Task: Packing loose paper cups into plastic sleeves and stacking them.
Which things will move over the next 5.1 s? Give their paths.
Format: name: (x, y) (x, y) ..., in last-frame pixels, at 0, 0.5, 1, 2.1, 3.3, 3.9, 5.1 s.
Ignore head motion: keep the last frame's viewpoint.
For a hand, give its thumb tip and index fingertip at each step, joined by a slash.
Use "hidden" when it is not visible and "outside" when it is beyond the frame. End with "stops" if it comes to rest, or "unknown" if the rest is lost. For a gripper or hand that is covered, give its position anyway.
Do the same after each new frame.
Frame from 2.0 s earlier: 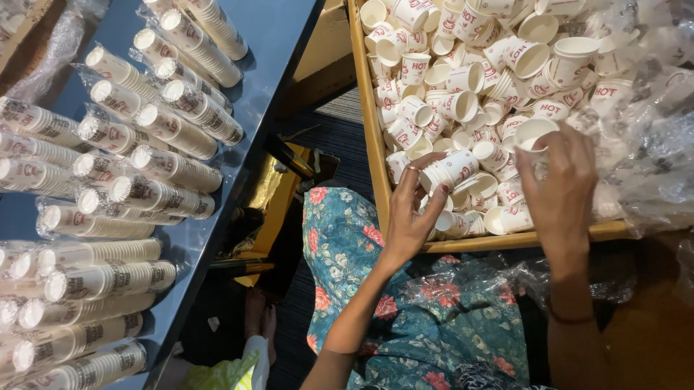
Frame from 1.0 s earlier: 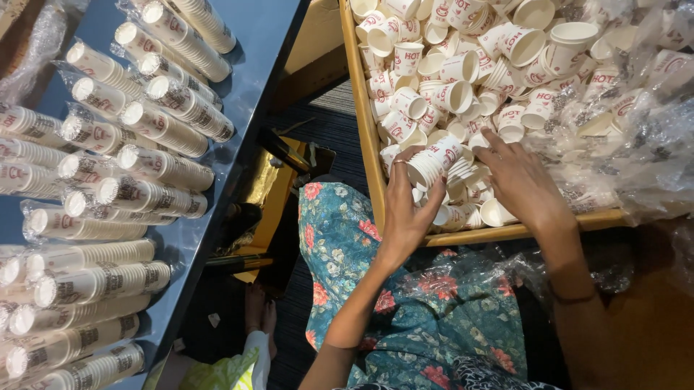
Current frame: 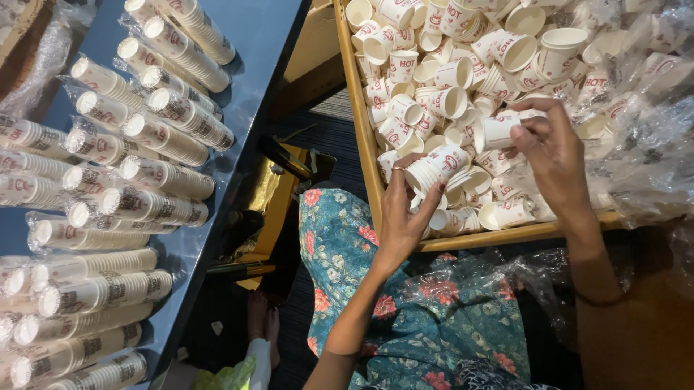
stack of nested paper cups: (437, 168) (441, 184) (437, 183) (436, 189) (424, 178) (424, 179) (440, 186)
white paper cup with red print: (506, 130) (459, 177) hidden hidden hidden hidden hidden
white paper cup with red print: hidden hidden (441, 105) (460, 186) hidden hidden hidden
left hand: (442, 183)/(422, 156) (456, 197)/(433, 161) (451, 195)/(428, 162) (455, 203)/(431, 166) (439, 187)/(410, 159) (437, 188)/(409, 160) (453, 204)/(424, 168)
right hand: (513, 129)/(521, 110) (478, 158)/(472, 134) (438, 128)/(446, 109) (463, 201)/(464, 141) (451, 201)/(460, 156) (446, 193)/(446, 184) (471, 174)/(456, 153)

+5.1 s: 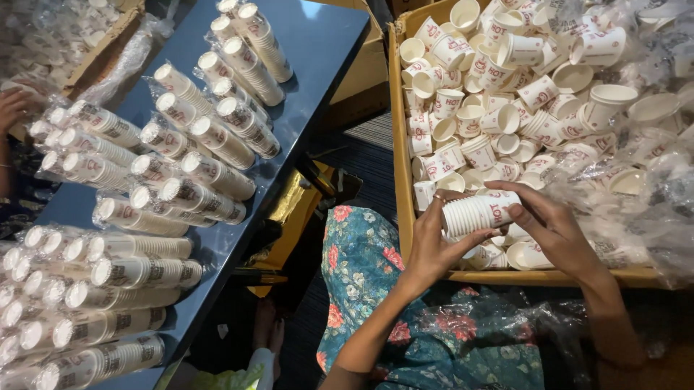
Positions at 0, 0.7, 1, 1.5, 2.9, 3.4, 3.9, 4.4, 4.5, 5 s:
stack of nested paper cups: (477, 213) (475, 210) (474, 209) (473, 208) (475, 212) (444, 198) (439, 198) (465, 207) (473, 207) (460, 205)
white paper cup with red print: hidden hidden hidden hidden hidden (452, 249) (457, 232) (498, 186) (501, 187) hidden
left hand: (489, 232)/(463, 194) (486, 222)/(461, 192) (486, 220)/(460, 192) (484, 220)/(458, 190) (485, 227)/(463, 193) (454, 212)/(426, 190) (450, 212)/(421, 191) (472, 228)/(451, 192) (473, 237)/(465, 197) (467, 235)/(473, 206)
right hand: (509, 205)/(496, 183) (525, 234)/(501, 215) (516, 231)/(494, 214) (496, 238)/(495, 217) (515, 197)/(504, 172) (469, 260)/(454, 238) (457, 247)/(456, 217) (510, 188)/(500, 166) (512, 188)/(500, 167) (450, 25)/outside

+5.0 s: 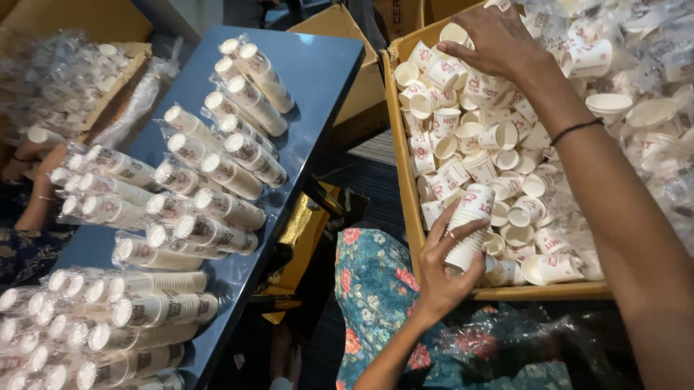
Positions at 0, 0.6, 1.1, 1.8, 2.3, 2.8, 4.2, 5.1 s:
stack of nested paper cups: (468, 225) (440, 225) (444, 225) (473, 214) (484, 224) (471, 220) (471, 217) (490, 232)
white paper cup with red print: hidden hidden hidden (574, 225) (574, 225) (574, 225) (551, 190) hidden
left hand: (478, 255)/(482, 225) (462, 250)/(453, 220) (462, 247)/(454, 219) (480, 233)/(479, 206) (489, 247)/(494, 217) (479, 243)/(479, 215) (482, 243)/(483, 216) (500, 250)/(488, 201)
right hand: (442, 48)/(456, 19) (457, 150)/(480, 129) (493, 237)/(492, 199) (509, 246)/(501, 216) (535, 231)/(513, 186) (512, 232)/(490, 204) (554, 196)/(571, 181) (541, 250)/(554, 218)

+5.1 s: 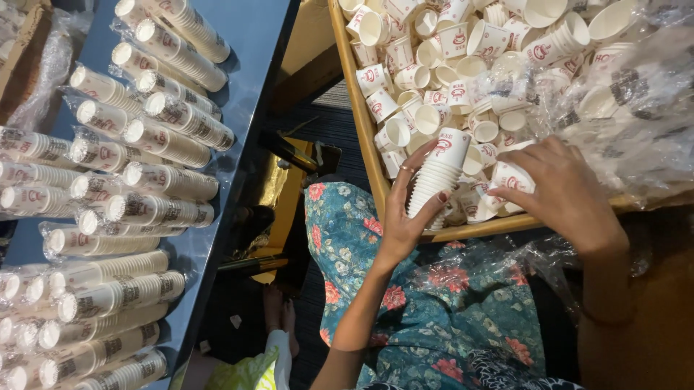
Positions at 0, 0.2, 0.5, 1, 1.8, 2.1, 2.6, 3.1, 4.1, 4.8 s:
stack of nested paper cups: (438, 177) (443, 176) (455, 187) (454, 184) (452, 196) (451, 193) (436, 180) (449, 194) (443, 181) (435, 181)
white paper cup with red print: (513, 178) (529, 159) (510, 138) (475, 153) hidden hidden hidden hidden hidden hidden
white paper cup with red print: hidden hidden hidden hidden (480, 146) (472, 158) hidden hidden hidden hidden
white paper cup with red print: hidden hidden hidden hidden hidden (492, 191) (498, 196) (471, 154) hidden hidden
left hand: (448, 194)/(434, 143) (450, 194)/(437, 146) (459, 210)/(451, 161) (457, 207)/(449, 154) (455, 211)/(437, 148) (451, 212)/(446, 155) (431, 193)/(423, 146) (439, 205)/(437, 150) (428, 200)/(431, 152) (431, 194)/(419, 142)
right hand: (495, 188)/(508, 153) (501, 175)/(516, 139) (533, 124)/(529, 127) (516, 152)/(513, 139) (492, 144)/(499, 133) (493, 164)/(488, 152) (501, 207)/(490, 173) (485, 145)/(467, 129) (487, 143)/(472, 119) (453, 190)/(452, 184)

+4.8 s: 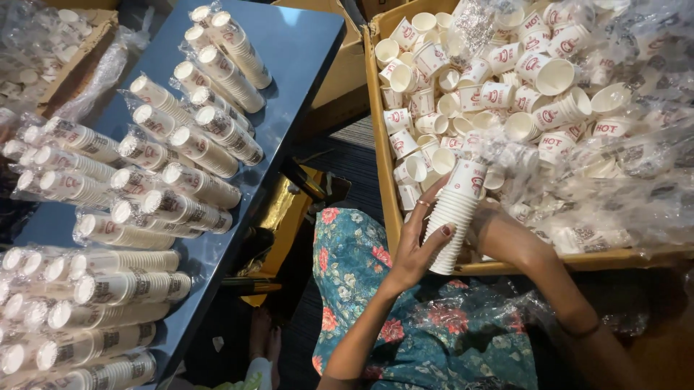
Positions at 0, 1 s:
stack of nested paper cups: (455, 217) (480, 230)
left hand: (451, 227)/(444, 180) (465, 242)/(473, 202)
right hand: (466, 230)/(465, 225) (568, 179)/(550, 157)

